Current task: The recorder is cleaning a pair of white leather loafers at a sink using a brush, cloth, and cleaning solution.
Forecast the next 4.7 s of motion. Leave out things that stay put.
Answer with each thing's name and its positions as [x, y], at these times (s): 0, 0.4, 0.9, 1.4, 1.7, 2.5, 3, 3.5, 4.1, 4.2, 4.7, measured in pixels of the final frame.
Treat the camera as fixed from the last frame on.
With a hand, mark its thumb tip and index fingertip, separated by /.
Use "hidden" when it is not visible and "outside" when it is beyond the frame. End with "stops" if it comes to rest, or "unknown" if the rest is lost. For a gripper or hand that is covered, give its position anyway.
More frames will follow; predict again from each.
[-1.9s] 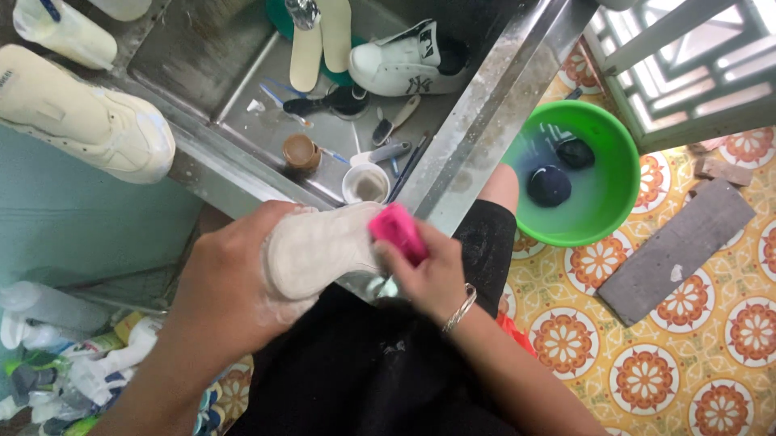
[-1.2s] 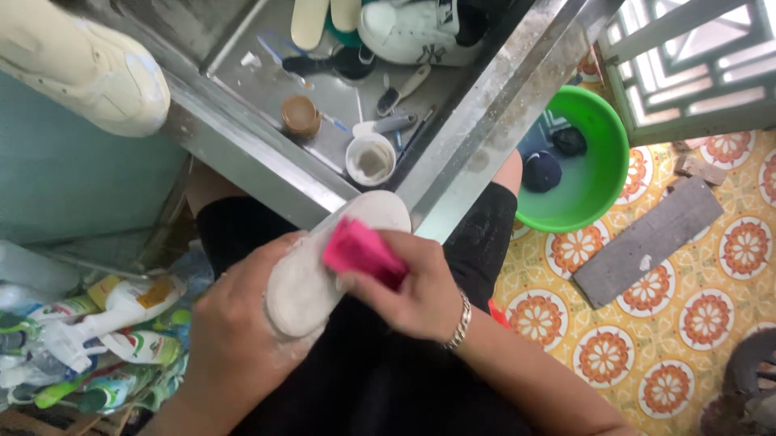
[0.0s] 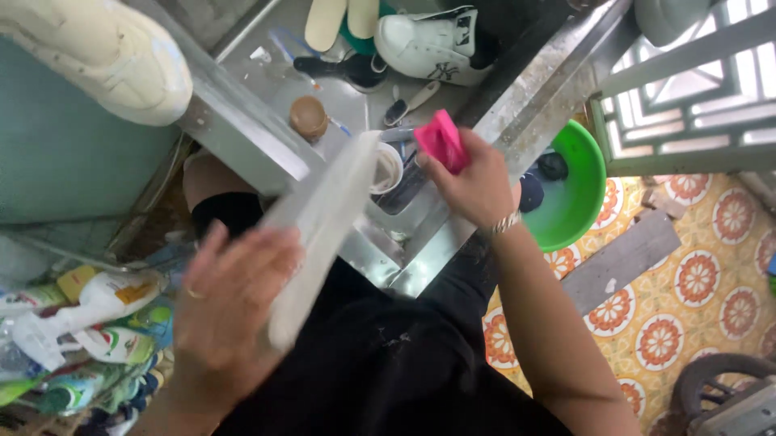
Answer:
white leather loafer: [318, 233] [273, 171] [290, 185] [329, 212] [361, 220] [376, 229] [352, 254] [326, 254] stops
pink scrub brush: [441, 142] [371, 168] [391, 159] [419, 232] [408, 265] [413, 270] [401, 276] [411, 227] [400, 248] [407, 243] [399, 242]
left hand: [306, 301]/[298, 255] [284, 240]/[298, 214] [312, 259]/[236, 200] [322, 269]/[310, 196] [360, 281]/[360, 216] [369, 294]/[374, 228] [329, 323]/[339, 255] [295, 321]/[298, 256] [292, 321]/[299, 265] [295, 321]/[302, 268] [283, 318]/[293, 266]
right hand: [419, 163]/[440, 146] [369, 177]/[389, 156] [386, 178]/[405, 151] [406, 253]/[419, 201] [388, 292]/[401, 238] [395, 300]/[405, 248] [393, 285]/[404, 231] [397, 242]/[410, 218] [389, 253]/[402, 227] [383, 279]/[390, 232] [391, 242]/[399, 208]

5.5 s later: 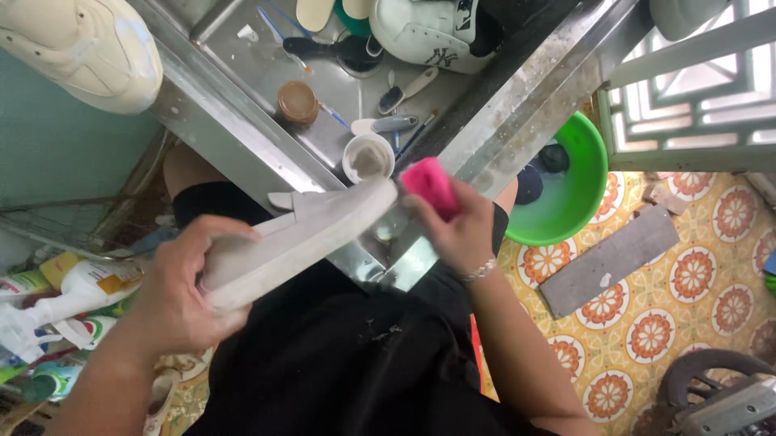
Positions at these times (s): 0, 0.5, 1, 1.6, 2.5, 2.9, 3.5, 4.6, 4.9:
white leather loafer: [297, 240] [314, 200] [318, 220] [361, 223] [366, 221] [365, 225] [417, 217] [355, 218] [325, 222]
pink scrub brush: [429, 188] [438, 202] [470, 225] [442, 300] [453, 305] [494, 265] [481, 270] [410, 298] [377, 293]
left hand: [253, 306]/[252, 246] [279, 242]/[313, 171] [376, 238]/[394, 191] [426, 262]/[442, 220] [420, 258]/[438, 223] [418, 272]/[438, 228] [428, 275]/[435, 229] [360, 282]/[353, 248] [329, 292]/[313, 257]
right hand: [406, 211]/[415, 190] [443, 190]/[434, 170] [457, 239]/[474, 196] [435, 299]/[473, 263] [430, 317]/[468, 289] [457, 284]/[480, 269] [450, 286]/[479, 258] [376, 331]/[401, 296] [347, 333]/[364, 302]

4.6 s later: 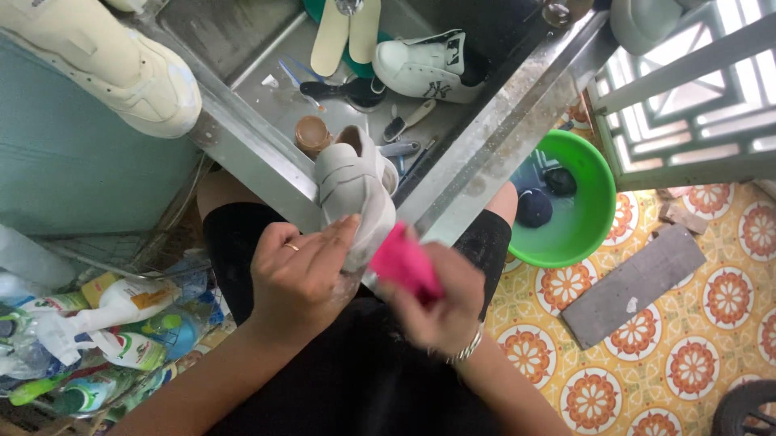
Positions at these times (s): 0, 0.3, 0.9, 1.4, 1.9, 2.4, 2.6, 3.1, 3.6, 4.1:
white leather loafer: [355, 196] [332, 203] [313, 211] [293, 237] [290, 245] [291, 243] [292, 239] [294, 241] [300, 233] [306, 227]
pink scrub brush: [404, 262] [376, 262] [346, 253] [334, 274] [340, 243] [386, 186] [365, 203] [356, 220] [382, 200] [363, 231]
left hand: [362, 253]/[354, 219] [337, 265]/[322, 230] [305, 284]/[286, 245] [264, 316]/[246, 272] [260, 325]/[244, 281] [261, 321]/[247, 277] [259, 320]/[248, 274] [262, 314]/[251, 271] [270, 318]/[258, 268] [275, 310]/[265, 270]
right hand: [376, 293]/[395, 259] [351, 299]/[365, 268] [329, 292]/[337, 259] [326, 295]/[335, 264] [339, 243]/[344, 222] [370, 208]/[383, 201] [350, 228]/[355, 205] [354, 222]/[359, 199] [374, 210]/[390, 199] [349, 255]/[364, 246]

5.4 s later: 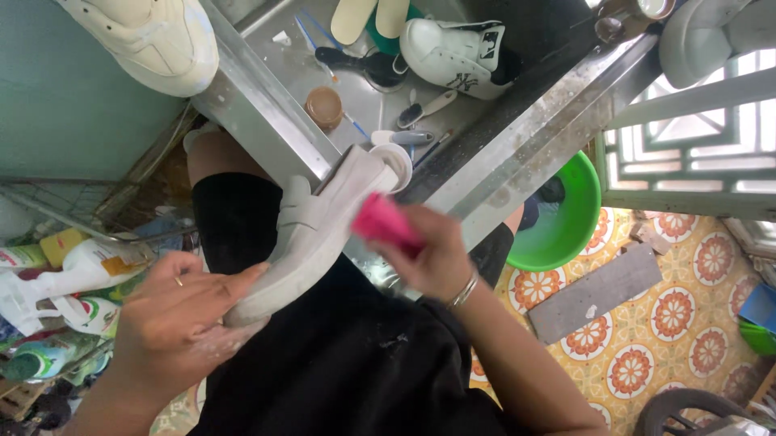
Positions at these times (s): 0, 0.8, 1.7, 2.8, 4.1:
white leather loafer: [315, 236] [311, 225] [384, 199] [413, 219] [389, 195]
pink scrub brush: [386, 225] [442, 166] [481, 202] [491, 300] hidden
left hand: [267, 314]/[261, 265] [231, 300]/[243, 254] [386, 250]/[406, 218] [480, 257]/[469, 186] [426, 238]/[383, 142]
right hand: [378, 233]/[389, 205] [419, 176]/[433, 166] [491, 195]/[475, 175] [476, 296]/[518, 271] [372, 161]/[368, 148]

